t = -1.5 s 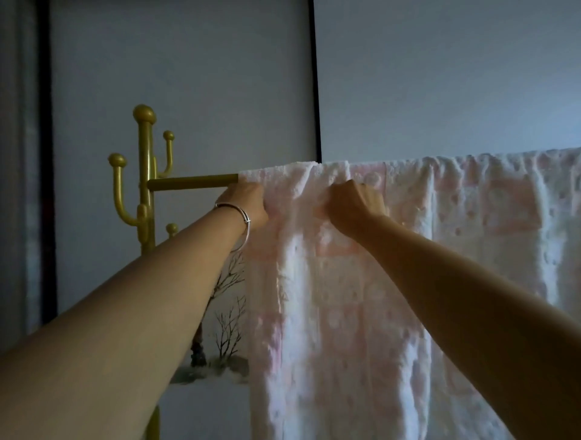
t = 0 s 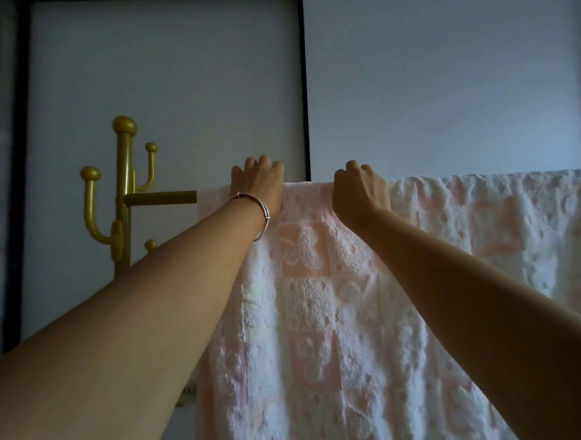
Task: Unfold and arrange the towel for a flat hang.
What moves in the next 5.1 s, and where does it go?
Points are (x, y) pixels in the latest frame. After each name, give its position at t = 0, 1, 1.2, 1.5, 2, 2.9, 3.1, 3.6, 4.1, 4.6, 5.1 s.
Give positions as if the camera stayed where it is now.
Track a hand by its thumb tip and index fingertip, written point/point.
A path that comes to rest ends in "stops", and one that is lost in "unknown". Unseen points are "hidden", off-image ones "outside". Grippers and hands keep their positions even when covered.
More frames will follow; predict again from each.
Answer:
pink and white patterned towel: (390, 331) (364, 332) (349, 331) (354, 325) (387, 283) (402, 312) (405, 326) (358, 335) (393, 361) (354, 354) (338, 352)
left hand: (266, 186)/(273, 170) (233, 186)/(237, 166) (315, 180)/(323, 163) (431, 176)/(439, 161) (527, 198)/(545, 198) (547, 268)/(555, 248) (544, 287)/(556, 264) (496, 269)/(504, 247) (335, 229)/(349, 213) (194, 208)/(195, 192) (185, 231)/(181, 215)
right hand: (349, 178)/(343, 180) (320, 181)/(314, 179) (364, 184)/(358, 183) (469, 174)/(460, 168) outside outside outside (566, 238)/(553, 216) (358, 208)/(358, 200) (221, 217)/(240, 198) (208, 231)/(216, 253)

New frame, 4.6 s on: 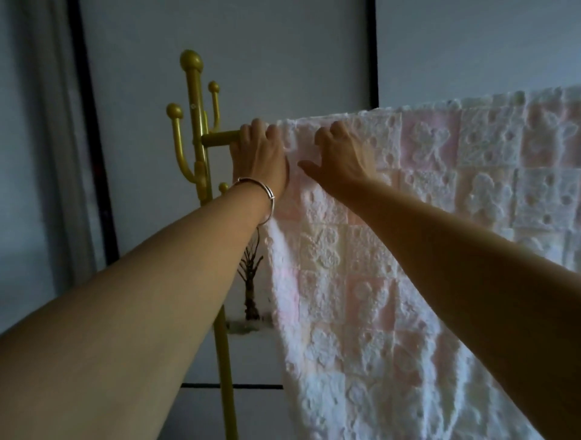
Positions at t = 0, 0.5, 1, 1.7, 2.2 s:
pink and white patterned towel: (445, 286) (424, 285) (428, 302) (439, 297) (448, 310)
left hand: (273, 149)/(272, 133) (263, 174)/(255, 160) (277, 205)/(268, 190) (248, 179)/(235, 159) (277, 174)/(263, 136)
right hand: (300, 157)/(316, 137) (284, 174)/(292, 195) (295, 201)/(300, 222) (308, 183)/(302, 191) (349, 182)/(343, 177)

